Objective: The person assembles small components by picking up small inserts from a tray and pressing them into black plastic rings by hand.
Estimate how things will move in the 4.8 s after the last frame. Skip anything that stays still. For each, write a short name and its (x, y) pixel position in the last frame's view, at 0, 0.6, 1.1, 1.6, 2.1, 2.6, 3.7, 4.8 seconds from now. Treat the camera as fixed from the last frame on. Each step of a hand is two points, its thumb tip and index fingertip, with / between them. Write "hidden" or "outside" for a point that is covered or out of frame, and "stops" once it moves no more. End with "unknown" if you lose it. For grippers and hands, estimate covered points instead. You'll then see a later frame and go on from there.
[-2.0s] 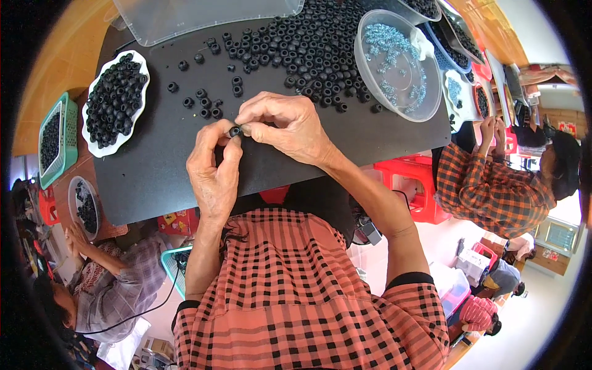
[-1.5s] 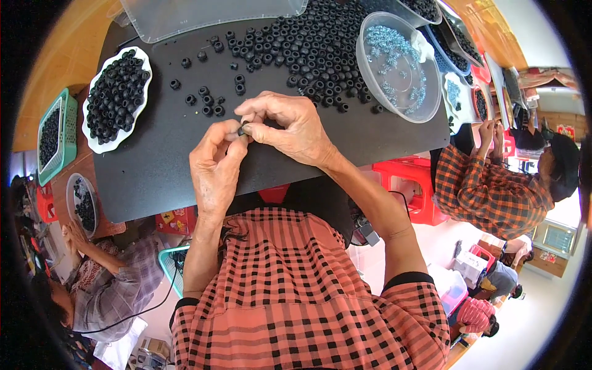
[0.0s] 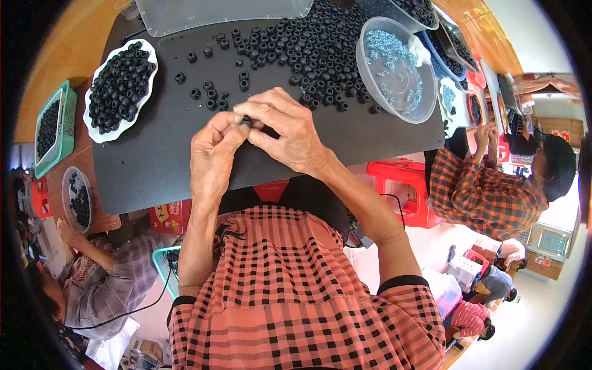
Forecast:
black plastic ring: (245, 121) (282, 91) hidden hidden hidden hidden hidden hidden
black plastic ring: (244, 76) (244, 76) (244, 76) (244, 76) (244, 76) (244, 76) (252, 85) (260, 99)
left hand: (240, 124)/(248, 117) (214, 123)/(224, 125) (227, 123)/(232, 124) (232, 126)/(238, 124) (233, 128)/(240, 125) (205, 104)/(206, 93) (245, 93)/(248, 84) (260, 106)/(261, 96)
right hand: (249, 130)/(242, 108) (278, 101)/(284, 81) outside (311, 83)/(311, 76) (300, 92)/(295, 83) (268, 105)/(263, 97) (278, 95)/(276, 83) (270, 99)/(266, 90)

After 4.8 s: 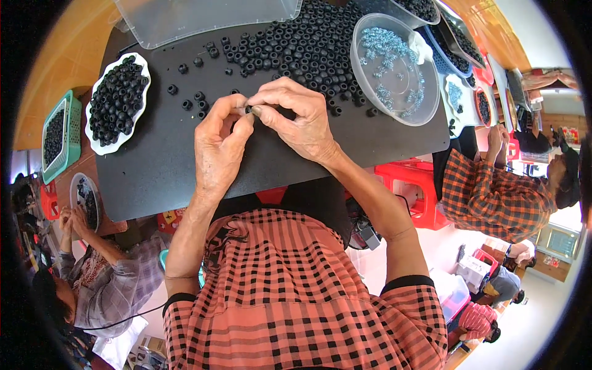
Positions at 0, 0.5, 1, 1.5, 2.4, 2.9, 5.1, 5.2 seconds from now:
black plastic ring: (248, 109) (244, 120) (229, 146) (227, 145) (244, 132) (244, 131) (272, 124) (286, 108)
left hand: (249, 117)/(250, 106) (250, 129)/(248, 117) (229, 154)/(233, 146) (227, 151)/(230, 143) (240, 137)/(247, 132) (239, 134)/(249, 129) (221, 133)/(231, 127) (221, 132)/(232, 127)
right hand: (259, 109)/(254, 100) (257, 115)/(253, 107) (226, 108)/(215, 101) (243, 125)/(233, 119) (255, 127)/(248, 122) (252, 130)/(245, 125) (268, 131)/(272, 111) (280, 116)/(286, 95)

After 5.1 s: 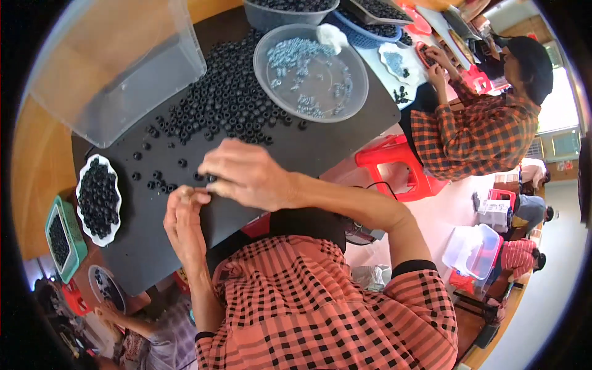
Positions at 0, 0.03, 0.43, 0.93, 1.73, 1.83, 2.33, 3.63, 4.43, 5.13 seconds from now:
black plastic ring: (211, 178) (214, 161) hidden hidden hidden hidden hidden hidden hidden hidden
black plastic ring: (182, 163) (182, 163) (182, 163) (182, 163) (182, 163) (182, 163) (184, 153) (191, 165) (196, 171) (195, 189)
left hand: (183, 197)/(191, 188) (183, 197)/(191, 188) (194, 194)/(202, 192) (197, 195)/(203, 189) (170, 189)/(172, 180) (162, 176)/(161, 165) (184, 162)/(183, 152) (189, 172)/(193, 165) (192, 174)/(201, 167) (192, 193)/(199, 188)
right hand: (213, 183)/(206, 168) (216, 168)/(210, 151) outside (296, 77)/(292, 73) (211, 170)/(205, 167) (210, 171)/(204, 168) (211, 162)/(203, 162) (204, 164)/(198, 160) (204, 165)/(198, 162) (193, 168)/(190, 165)

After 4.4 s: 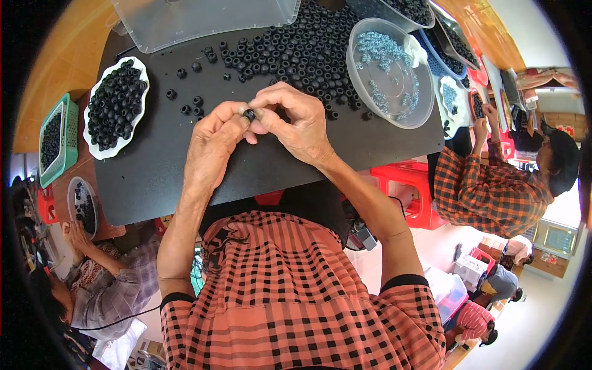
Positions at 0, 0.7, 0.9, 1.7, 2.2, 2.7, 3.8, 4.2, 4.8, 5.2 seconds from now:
black plastic ring: (249, 115) (238, 133) (238, 134) (237, 137) (244, 135) (244, 133) (248, 133) (251, 129) (257, 125) hidden
left hand: (242, 115)/(256, 112) (233, 136)/(243, 133) unknown
right hand: (260, 112)/(256, 106) (248, 110)/(247, 105) (234, 74)/(232, 68) (248, 133)/(239, 132) (256, 133)/(248, 130) (254, 131)/(246, 123) (253, 140)/(244, 122) (249, 137)/(245, 117) (255, 131)/(256, 115) outside

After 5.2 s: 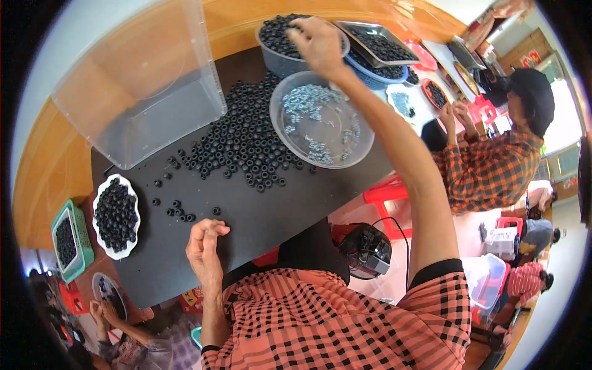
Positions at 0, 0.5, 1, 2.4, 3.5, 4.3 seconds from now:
black plastic ring: hidden hidden hidden (209, 217) (229, 222) (232, 222)
left hand: (209, 227)/(216, 225) (214, 226)/(220, 220) (219, 228)/(226, 222) (205, 223)/(210, 216) (227, 225)/(229, 217) (230, 225)/(232, 216)
right hand: (289, 35)/(294, 27) (222, 131)/(216, 128) (210, 155)/(203, 153) (217, 217)/(204, 211) (330, 121)/(326, 115) (313, 125)/(310, 119)

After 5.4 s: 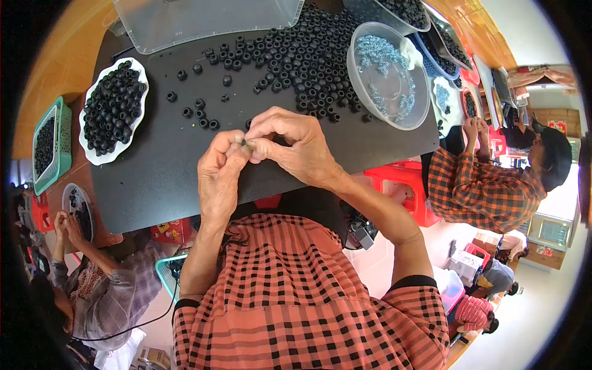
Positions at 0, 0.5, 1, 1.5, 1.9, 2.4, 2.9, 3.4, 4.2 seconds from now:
right hand: (254, 147)/(250, 139) (225, 104)/(220, 97) (239, 104)/(231, 96) (241, 98)/(234, 93) (246, 94)/(239, 89) (245, 135)/(237, 128) (252, 142)/(237, 140) (254, 151)/(247, 139) (252, 147)/(241, 138)

